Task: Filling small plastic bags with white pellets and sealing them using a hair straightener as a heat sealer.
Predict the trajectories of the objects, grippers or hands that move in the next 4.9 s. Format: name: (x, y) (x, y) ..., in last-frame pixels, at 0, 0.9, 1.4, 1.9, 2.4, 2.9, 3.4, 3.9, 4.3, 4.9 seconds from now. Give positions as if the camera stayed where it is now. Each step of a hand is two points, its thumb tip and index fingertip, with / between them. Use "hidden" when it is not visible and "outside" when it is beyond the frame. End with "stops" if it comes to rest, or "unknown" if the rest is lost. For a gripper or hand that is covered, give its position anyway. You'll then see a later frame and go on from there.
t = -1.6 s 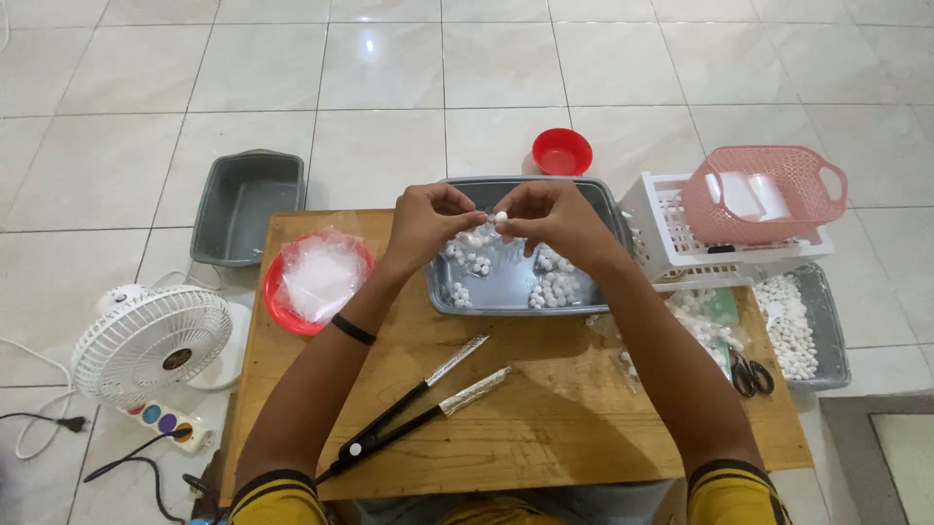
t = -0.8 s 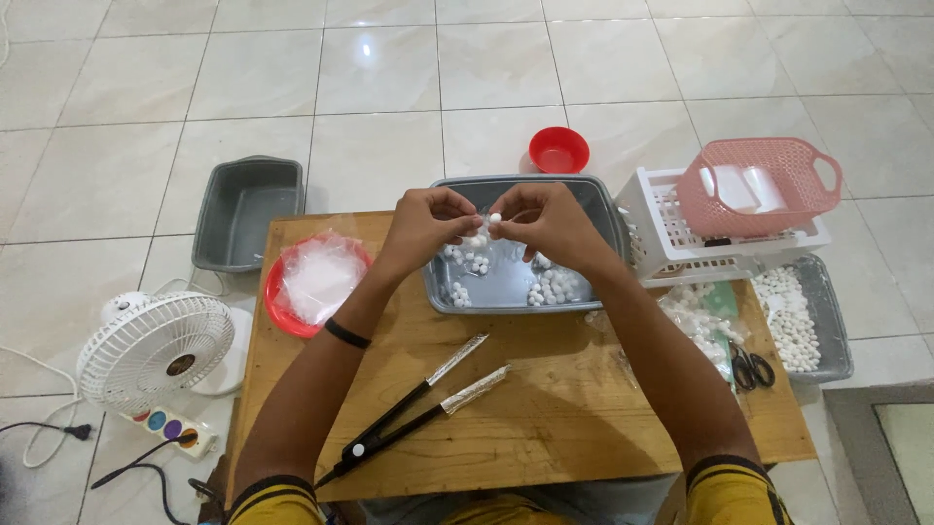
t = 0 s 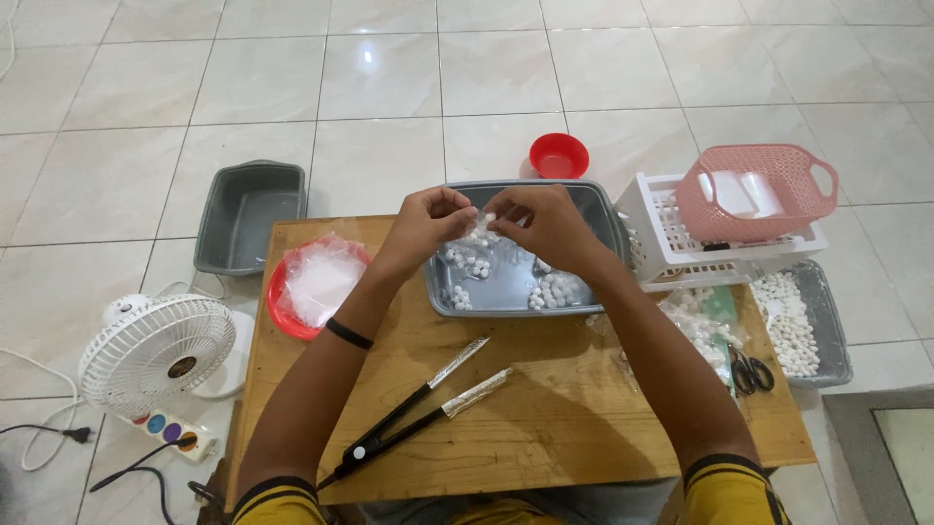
small clear bag of white pellets: (480, 229) (481, 228) (495, 212) (485, 214) (487, 211) (492, 214) (493, 215) (500, 220) (498, 227) (526, 291)
left hand: (476, 215)/(473, 209) (480, 211)/(475, 205) (494, 212)/(496, 197) (497, 225)/(494, 201) (496, 222)/(493, 195) (493, 213)/(493, 197) (479, 201)/(486, 196) (488, 207)/(493, 199) (494, 209)/(495, 207) (523, 292)/(517, 274)
right hand: (495, 223)/(486, 211) (497, 225)/(487, 209) (488, 207)/(480, 192) (497, 210)/(487, 197) (508, 207)/(492, 195) (514, 211)/(502, 207) (521, 227)/(507, 213) (516, 199)/(511, 200) (502, 222)/(505, 198) (540, 288)/(539, 271)

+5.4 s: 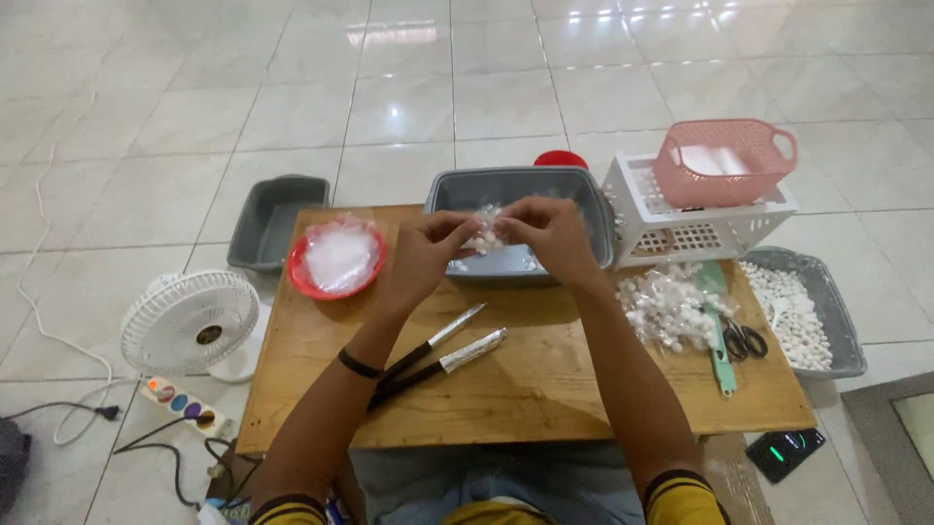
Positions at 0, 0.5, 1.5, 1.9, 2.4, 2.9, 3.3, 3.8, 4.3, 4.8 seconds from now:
small clear bag of white pellets: (486, 230) (479, 217) (486, 201) (485, 201) (484, 206) (495, 205) (498, 208) (495, 204) stops
left hand: (484, 223)/(482, 216) (469, 205)/(474, 200) (471, 201)/(471, 180) (472, 198)/(472, 183) (475, 199)/(469, 173) (476, 200)/(482, 191) (480, 200)/(483, 193) (481, 196)/(473, 187) (479, 191)/(472, 180) (479, 196)/(470, 179)
right hand: (494, 222)/(494, 219) (490, 191)/(502, 186) (500, 189)/(494, 179) (503, 186)/(497, 179) (497, 194)/(497, 178) (509, 189)/(505, 186) (518, 195)/(506, 193) (511, 196)/(520, 188) (505, 188)/(501, 185) (510, 183)/(505, 183)

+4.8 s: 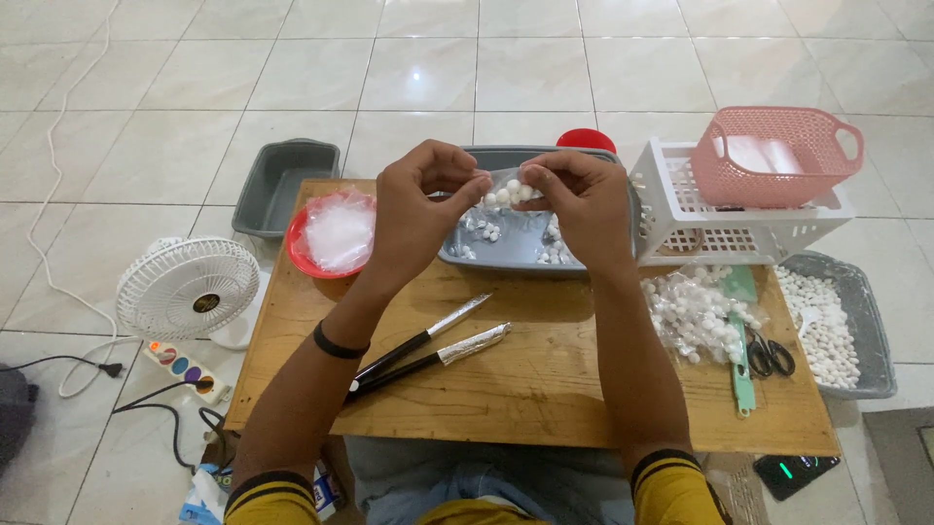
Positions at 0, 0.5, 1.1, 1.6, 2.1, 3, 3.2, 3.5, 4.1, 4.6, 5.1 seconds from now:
small clear bag of white pellets: (508, 190) (506, 209) (498, 186) (495, 191) (499, 199) (492, 214) (489, 208) (485, 200) (478, 203) (475, 206) (471, 211)
left hand: (487, 183)/(478, 162) (510, 203)/(508, 192) (501, 176)/(497, 165) (485, 182)/(487, 177) (500, 188)/(493, 184) (494, 198)/(493, 194) (488, 188)/(486, 186) (486, 177)/(485, 178) (474, 183)/(470, 186) (477, 208)/(470, 192) (470, 174)/(470, 173)
right hand: (525, 170)/(519, 169) (520, 181)/(512, 181) (498, 176)/(491, 180) (485, 187)/(484, 182) (486, 192)/(483, 197) (481, 225)/(472, 220) (476, 223)/(468, 214) (472, 206)/(467, 207) (467, 205)/(466, 205) (463, 214)/(459, 214) (458, 220)/(455, 216)

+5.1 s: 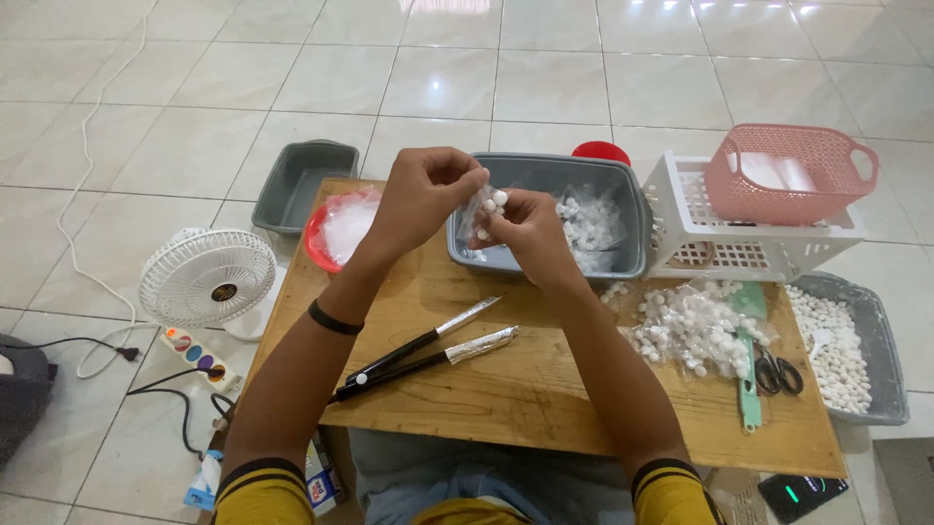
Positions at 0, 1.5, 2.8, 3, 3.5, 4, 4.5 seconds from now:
small clear bag of white pellets: (486, 210) (491, 204) (492, 210) (488, 209) (496, 205) (515, 195) (508, 196)
left hand: (487, 174)/(487, 173) (480, 201)/(480, 200) (490, 186)/(489, 186) (484, 177)/(483, 178) (491, 515)/(534, 477) (500, 472)/(506, 399) (424, 367)/(404, 334)
right hand: (473, 219)/(470, 215) (478, 202)/(477, 209) (480, 211)/(476, 214) (479, 210)/(477, 215) (484, 205)/(490, 215) (503, 196)/(509, 204) (497, 197)/(499, 203)

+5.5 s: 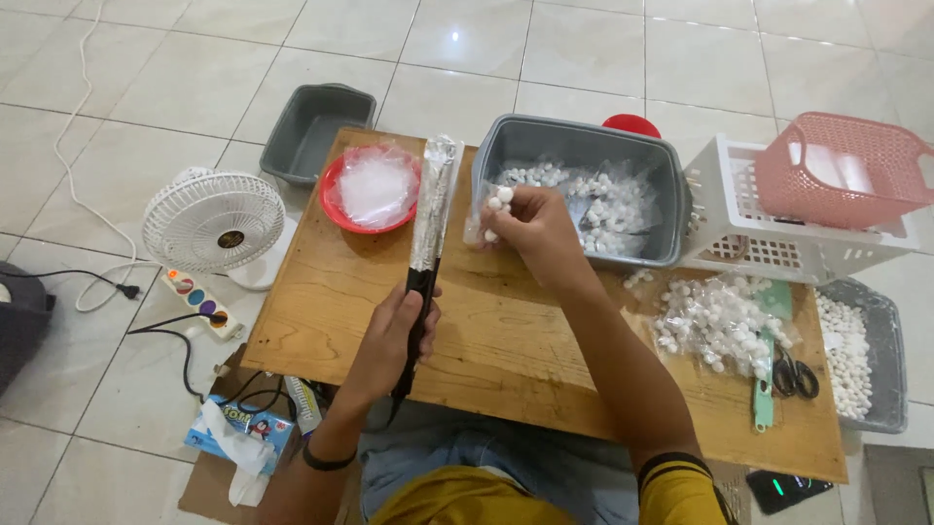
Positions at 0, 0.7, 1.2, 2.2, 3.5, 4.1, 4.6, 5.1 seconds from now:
small clear bag of white pellets: (487, 213) (480, 221) (480, 222) (477, 222) (513, 205) (502, 207) (500, 206) (518, 209)
black hair straightener with foil-wrapped plates: (423, 268) (434, 276) (437, 273) (435, 267) (429, 285) (443, 282) (445, 272) (420, 274)
left hand: (413, 287)/(440, 297) (427, 295)/(449, 302) (430, 291)/(449, 300) (429, 288)/(448, 302) (422, 304)/(450, 307) (435, 302)/(458, 309) (439, 296)/(458, 312) (415, 290)/(444, 299)
right hand: (478, 215)/(479, 220) (462, 224)/(462, 227) (461, 224)/(463, 224) (460, 219)/(464, 222) (496, 204)/(500, 211) (482, 210)/(484, 214) (481, 213)/(482, 217) (498, 205)/(507, 223)

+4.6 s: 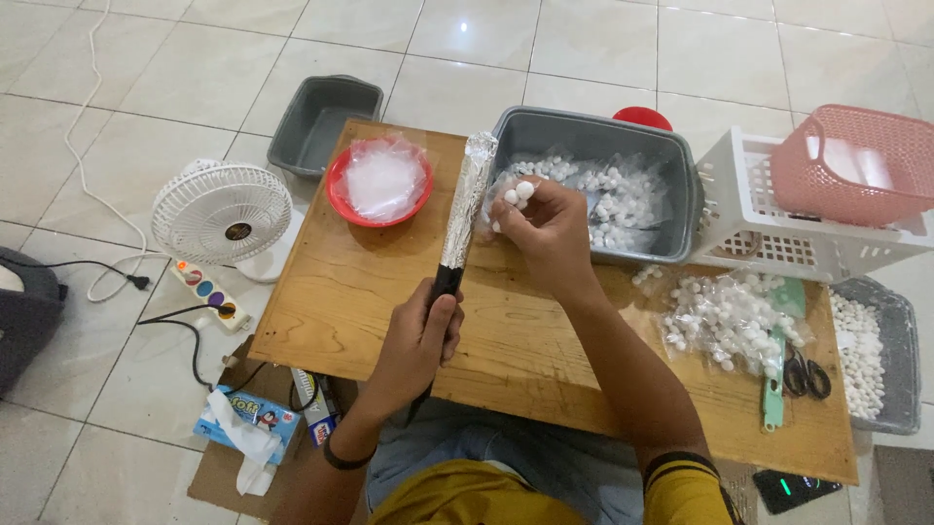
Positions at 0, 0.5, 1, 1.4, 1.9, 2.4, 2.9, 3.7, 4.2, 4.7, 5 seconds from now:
small clear bag of white pellets: (508, 201) (527, 205) (492, 240) (463, 256) (468, 272) (655, 331) (751, 345) (736, 331) stops
black hair straightener with foil-wrapped plates: (451, 267) (426, 269) (389, 244) (398, 239) (407, 230) (427, 266) (434, 275) (431, 289) (437, 299) (472, 300) (471, 301)
small clear bag of white pellets: hidden hidden hidden hidden hidden hidden hidden (642, 186) (611, 175) (585, 204) (565, 209)
left hand: (445, 292)/(464, 308) (420, 285)/(449, 295) (451, 283)/(444, 271) (449, 272)/(446, 277) (444, 271)/(446, 277) (451, 301)/(447, 314) (453, 309)/(451, 320) (447, 309)/(433, 327) (436, 326)/(402, 317) (471, 330)/(441, 300) (470, 330)/(442, 303)
right hand: (488, 208)/(490, 212) (505, 200)/(515, 218) (478, 236)/(490, 256) (464, 254)/(465, 265) (481, 280)/(481, 273) (653, 339)/(651, 345) (774, 347)/(773, 355) (626, 215)/(633, 213) (619, 154)/(621, 163) (594, 169)/(596, 171) (572, 188)/(570, 190)

